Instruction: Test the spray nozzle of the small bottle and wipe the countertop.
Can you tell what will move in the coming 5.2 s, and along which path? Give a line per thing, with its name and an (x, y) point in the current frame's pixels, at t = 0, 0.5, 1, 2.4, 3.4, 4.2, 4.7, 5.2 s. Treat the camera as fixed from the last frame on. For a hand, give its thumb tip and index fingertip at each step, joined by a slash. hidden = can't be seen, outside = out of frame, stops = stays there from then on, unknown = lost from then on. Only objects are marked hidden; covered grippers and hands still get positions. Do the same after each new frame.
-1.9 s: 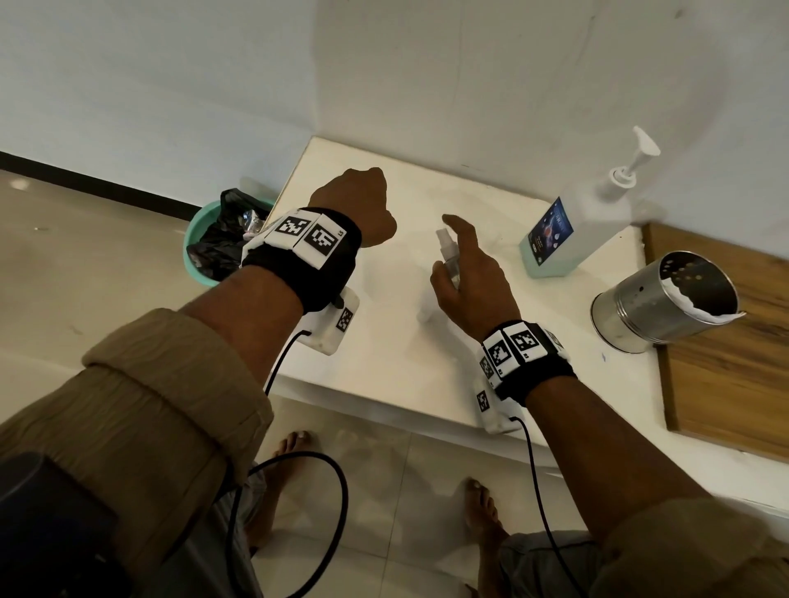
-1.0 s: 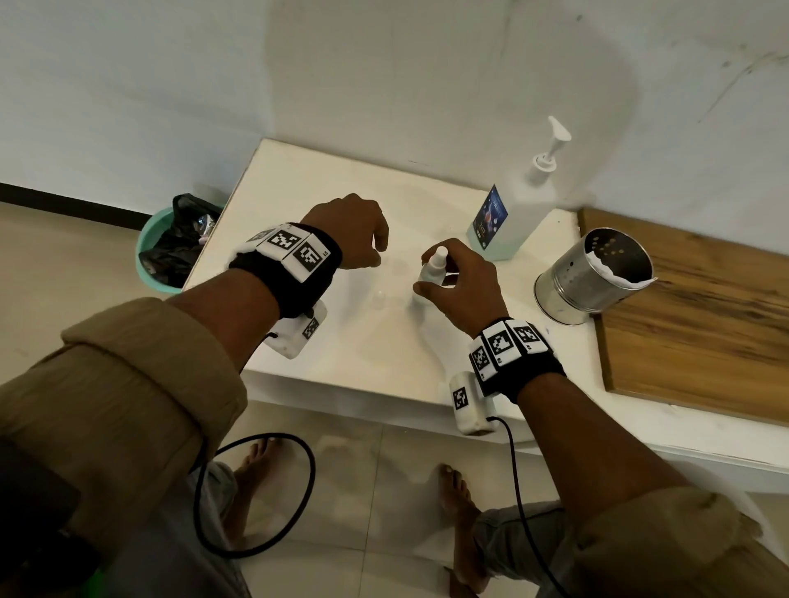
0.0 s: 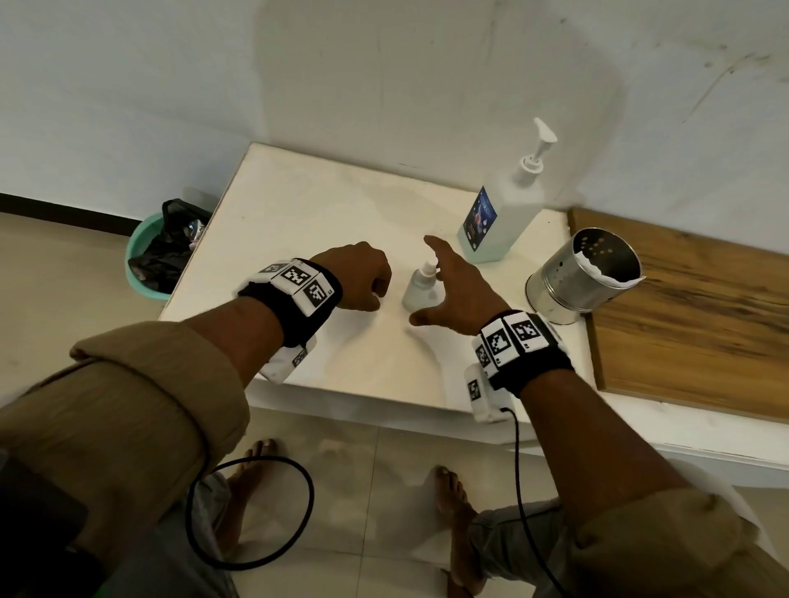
white tissue: (602, 276) (594, 269) (586, 261) (345, 218) hidden hidden hidden hidden
left hand: (376, 302)/(379, 295) (379, 293)/(379, 270) (370, 250)/(367, 238) (286, 184)/(284, 179) (296, 194)/(290, 193) (302, 202)/(299, 203) stops
right hand: (408, 321)/(426, 240) (515, 248)/(523, 226) (574, 278)/(590, 267) (356, 214)/(363, 215) (301, 281)/(319, 268) (304, 270)/(351, 233) (290, 289)/(315, 239) (277, 287)/(304, 240)

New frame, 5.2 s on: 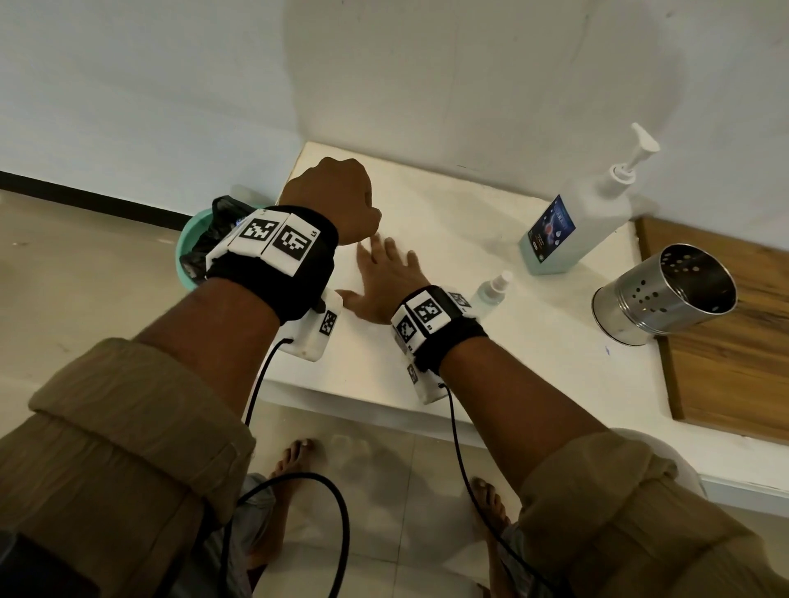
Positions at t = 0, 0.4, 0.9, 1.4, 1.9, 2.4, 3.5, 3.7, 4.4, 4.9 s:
white tissue: hidden (437, 232) (424, 234) (410, 236) (401, 238) hidden (421, 251) hidden hidden hidden
right hand: (337, 294)/(362, 245) (389, 261)/(438, 237) (332, 304)/(349, 259) (355, 276)/(408, 249) (343, 287)/(387, 252) (324, 309)/(345, 255) (368, 301)/(408, 256) (342, 319)/(371, 266) (346, 301)/(394, 257) (315, 346)/(338, 287)

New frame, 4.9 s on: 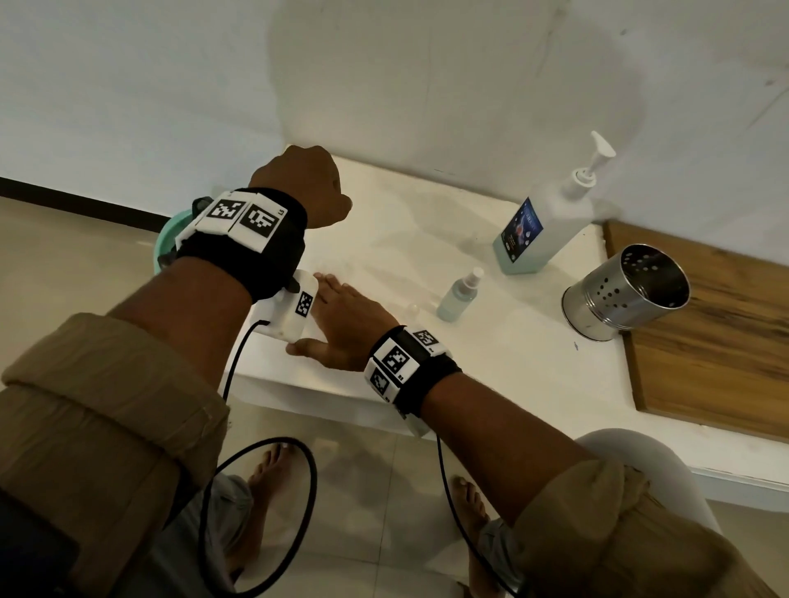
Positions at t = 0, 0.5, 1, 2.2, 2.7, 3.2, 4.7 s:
white tissue: hidden (328, 288) (361, 239) (329, 200) (191, 205) (180, 200) hidden
left hand: (348, 201)/(337, 199) (337, 205)/(331, 208) (350, 227)/(367, 216) (338, 191)/(335, 182) (196, 194)/(200, 182) (177, 196)/(182, 188) (406, 209)/(402, 193)
right hand: (292, 342)/(317, 285) (354, 290)/(332, 281) (388, 222)/(367, 215) (356, 199)/(349, 185) (246, 165)/(231, 165) (190, 150)/(178, 155) (440, 178)/(429, 178)

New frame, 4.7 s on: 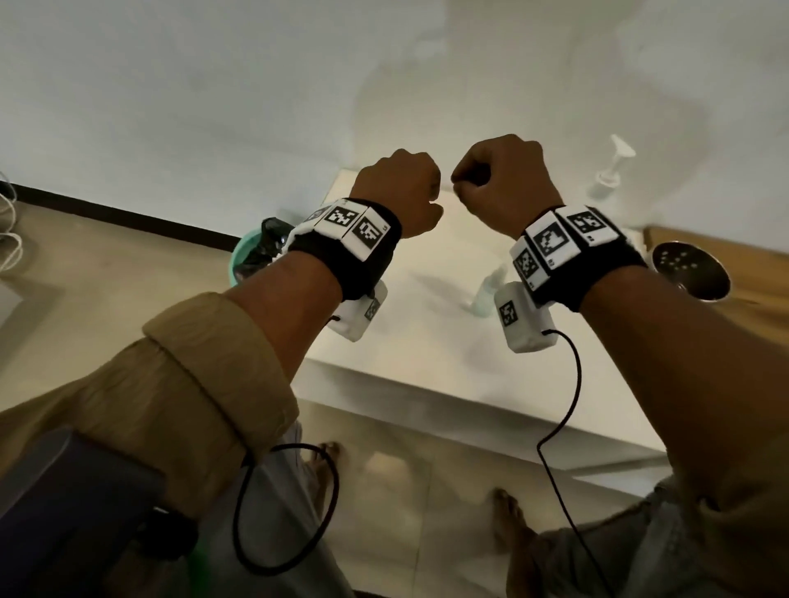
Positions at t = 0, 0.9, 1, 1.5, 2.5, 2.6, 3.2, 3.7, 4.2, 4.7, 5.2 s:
small clear bottle cap: hidden hidden hidden (471, 227) (516, 231) (513, 239) (507, 261) (503, 268) stops
left hand: (438, 209)/(434, 197) (460, 301)/(457, 278) (459, 307)/(456, 289) (473, 235)/(472, 226) (478, 287)/(483, 253) (485, 295)/(485, 261) (498, 289)/(495, 273) (498, 291)/(496, 273) (499, 290)/(496, 276) (499, 289)/(502, 275) (507, 284)/(502, 277)
right hand: (466, 180)/(457, 181) (543, 265)/(517, 259) (544, 269)/(520, 264) (547, 235)/(519, 231) (515, 237)/(514, 222) (518, 244)/(513, 233) (513, 269)/(504, 256) (506, 275)/(504, 268) (496, 273)/(508, 268) (498, 273)/(508, 272) (500, 280)/(512, 259)

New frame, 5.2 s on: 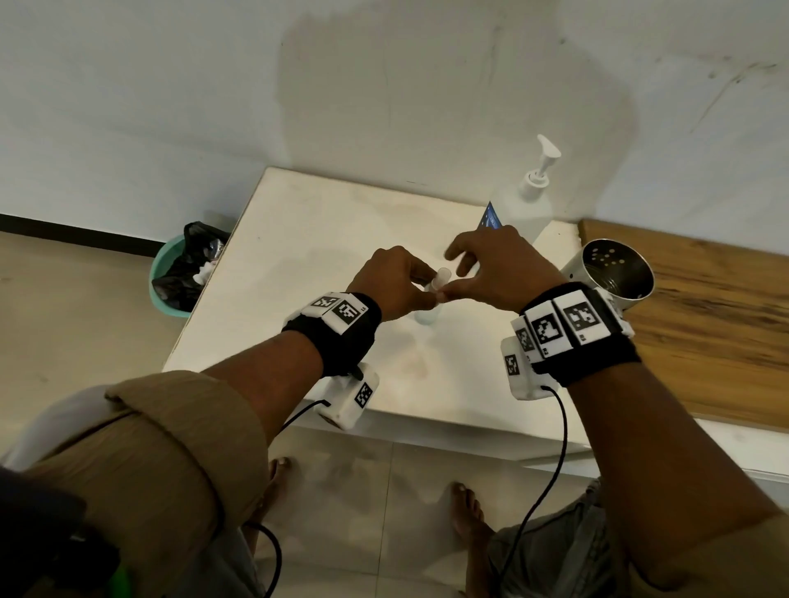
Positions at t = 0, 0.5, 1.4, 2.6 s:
small clear spray bottle: (432, 302) (430, 303) (432, 303) (360, 251)
small clear bottle cap: (441, 277) (436, 283) (437, 286) (359, 228)
left hand: (443, 293)/(439, 284) (438, 296)/(437, 283) (439, 299)/(432, 290) (361, 251)/(349, 249)
right hand: (434, 291)/(446, 266) (433, 276)/(459, 287) (423, 274)/(457, 274) (477, 239)/(485, 259)

